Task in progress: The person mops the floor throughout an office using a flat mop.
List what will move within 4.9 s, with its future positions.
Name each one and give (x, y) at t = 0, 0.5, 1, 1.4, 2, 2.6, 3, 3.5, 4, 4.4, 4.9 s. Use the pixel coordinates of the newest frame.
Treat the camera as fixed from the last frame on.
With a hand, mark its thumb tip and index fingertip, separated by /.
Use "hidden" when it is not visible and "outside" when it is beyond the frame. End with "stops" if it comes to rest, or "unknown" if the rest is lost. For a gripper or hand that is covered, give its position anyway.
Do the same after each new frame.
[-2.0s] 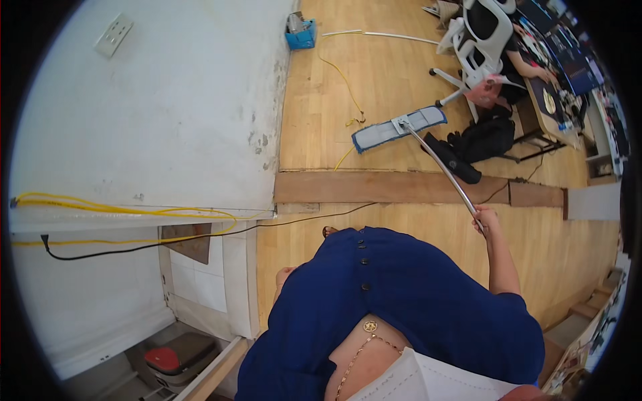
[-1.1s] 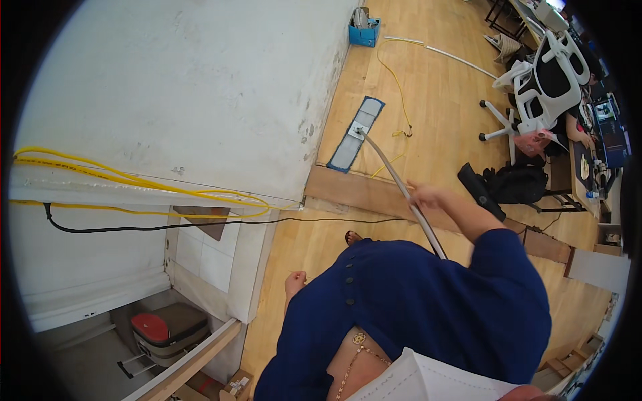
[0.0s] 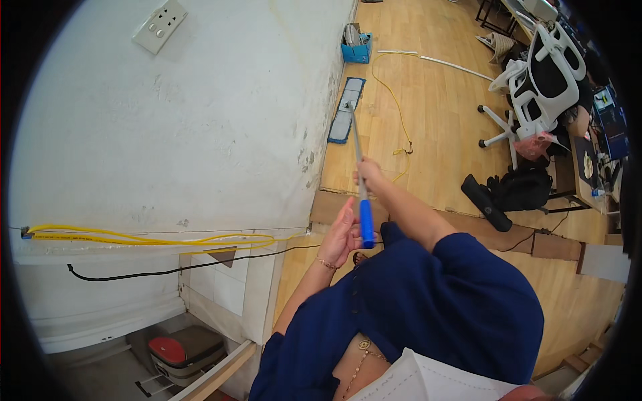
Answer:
flat mop with blue-edged gray pad and metal handle: (348, 107) (344, 140) (355, 142) (367, 90) (386, 119) (396, 170) (437, 131) (467, 136) (440, 148) (390, 164) (406, 112)
left hand: (356, 212)/(358, 201) (300, 312)/(298, 294) (282, 361)/(276, 336) (354, 251)/(343, 233) (364, 309)/(352, 287) outside/(335, 394) (332, 383)/(326, 361) (381, 290)/(378, 274) (358, 326)/(357, 311) (331, 379)/(320, 356) (366, 287)/(358, 265)
right hand: (358, 164)/(357, 157) (335, 244)/(328, 230) (325, 267)/(320, 261) (356, 185)/(355, 184) (366, 227)/(365, 224) (361, 296)/(363, 291) (379, 262)/(380, 259) (421, 207)/(420, 205) (394, 240)/(393, 239) (346, 272)/(346, 269) (384, 205)/(379, 195)

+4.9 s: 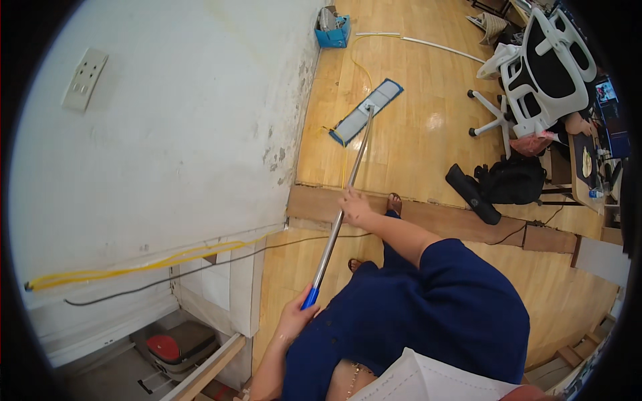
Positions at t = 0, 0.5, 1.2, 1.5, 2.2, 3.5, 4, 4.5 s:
flat mop with blue-edged gray pad and metal handle: (368, 109) (379, 44) (372, 101) (369, 74) (388, 78) (445, 38) (450, 90) (429, 188)
left hand: (317, 305)/(310, 282) (339, 135)/(334, 127) (320, 297)/(315, 286) (349, 244)/(340, 229) (358, 252)/(350, 229) (414, 108)/(408, 98) (367, 224)/(368, 202) (270, 371)/(268, 355)
right hand: (348, 211)/(342, 200) (408, 206)/(414, 195) (342, 229)/(337, 218) (352, 179)/(347, 176) (369, 184)/(364, 176) (449, 201)/(456, 189) (439, 246)/(441, 242) (328, 292)/(326, 287)

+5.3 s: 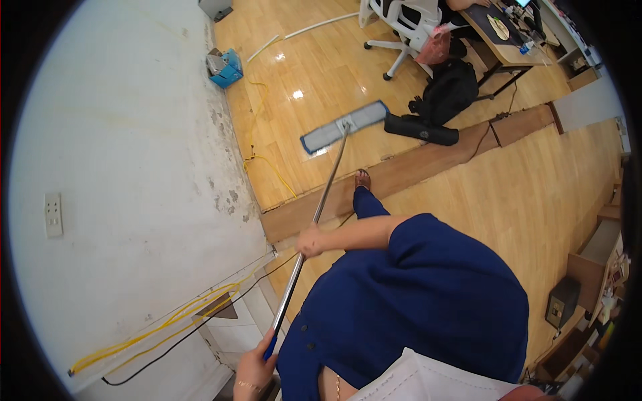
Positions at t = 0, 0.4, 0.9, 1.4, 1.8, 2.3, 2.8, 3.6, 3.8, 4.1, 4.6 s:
flat mop with blue-edged gray pad and metal handle: (345, 126) (340, 132) (330, 56) (332, 23) outside (297, 6) (294, 15) (283, 10) (282, 8) outside outside
left hand: (276, 355)/(270, 331) (291, 356)/(284, 337) (304, 213)/(295, 193) (309, 116)/(309, 117) (326, 55)/(327, 59) outside unknown
right hand: (308, 255)/(308, 253) (315, 251)/(313, 250) (310, 161)/(309, 156) (307, 93)/(308, 93) (321, 56)/(315, 62) (379, 70)/(374, 76) (346, 40)/(341, 44) (282, 47)/(275, 54) (256, 72)/(256, 77) (256, 75)/(260, 75) (276, 57)/(275, 58)

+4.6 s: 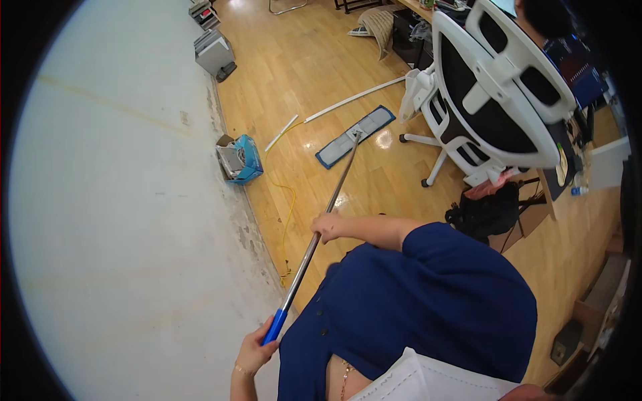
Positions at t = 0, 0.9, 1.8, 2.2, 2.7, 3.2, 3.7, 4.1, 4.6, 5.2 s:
flat mop with blue-edged gray pad and metal handle: (356, 134) (325, 68) (223, 69) (219, 90) (212, 78) (210, 45) (229, 59) (250, 73) (262, 64) (251, 10)
left hand: (279, 344)/(274, 320) (217, 191)/(222, 182) (176, 201)/(176, 199) (193, 208)/(198, 208) (191, 154)/(191, 155) (206, 81)/(206, 84) (222, 144)/(221, 143) (194, 218)/(199, 211) (206, 180)/(211, 183) (259, 46)/(259, 48)
right hand: (323, 241)/(322, 238) (300, 152)/(300, 153) (238, 149)/(238, 147) (244, 167)/(245, 165) (234, 139)/(234, 139) (224, 86)/(222, 84) (248, 128)/(247, 126) (245, 165)/(245, 165) (257, 146)/(256, 144) (256, 49)/(255, 55)

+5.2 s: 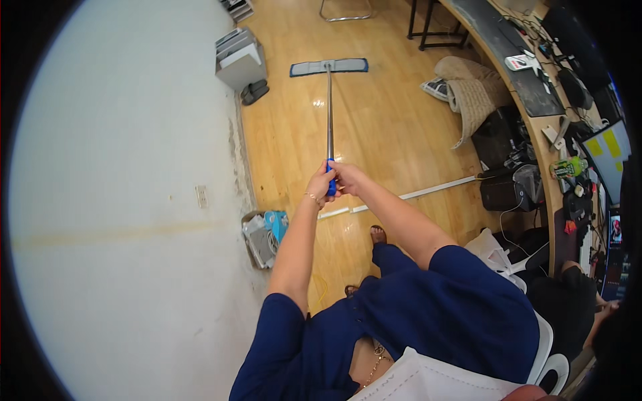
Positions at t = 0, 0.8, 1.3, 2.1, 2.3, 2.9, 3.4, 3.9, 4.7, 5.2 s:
flat mop with blue-edged gray pad and metal handle: (328, 67) (371, 156) (398, 198) (416, 132) (418, 136) (417, 213) (424, 159) (399, 65) (366, 4) (354, 15)
left hand: (335, 170)/(331, 161) (291, 295)/(292, 296) (332, 247)/(334, 240) (384, 238)/(388, 228) (360, 261)/(358, 236) (250, 354)/(259, 327) (266, 350)/(271, 322) (353, 192)/(344, 179) (332, 84)/(331, 86) (296, 57)/(298, 72)
right hand: (329, 167)/(325, 174) (427, 348)/(430, 336) (416, 375)/(421, 364) (382, 233)/(386, 216) (379, 229)/(371, 213) (309, 294)/(307, 287) (334, 249)/(334, 248) (366, 143)/(365, 135) (348, 83)/(341, 79) (331, 100)/(330, 100)

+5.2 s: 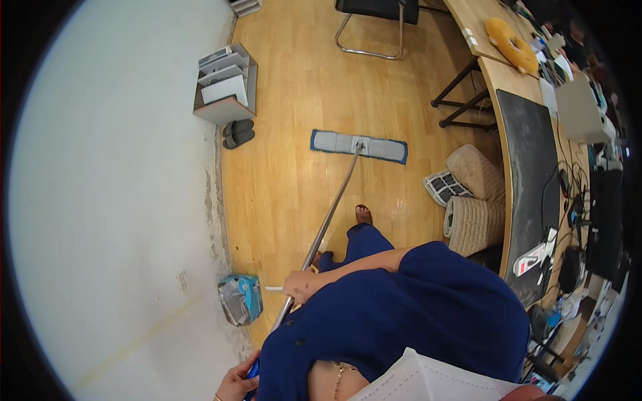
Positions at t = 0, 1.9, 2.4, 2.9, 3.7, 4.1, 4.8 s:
flat mop with blue-edged gray pad and metal handle: (359, 146) (239, 193) (267, 179) (261, 78) (248, 8) (262, 30) (326, 109)
left hand: (261, 377)/(262, 358) (282, 367)/(275, 357) (271, 393)/(268, 384) (270, 220)/(271, 215) (259, 68)/(260, 74) (307, 149)/(311, 144) (354, 264)/(357, 263)
right hand: (297, 299)/(295, 293) (281, 298)/(281, 300) (283, 318)/(280, 318) (290, 198)/(286, 188) (286, 112)/(286, 120) (324, 140)/(321, 146) (347, 377)/(358, 380)

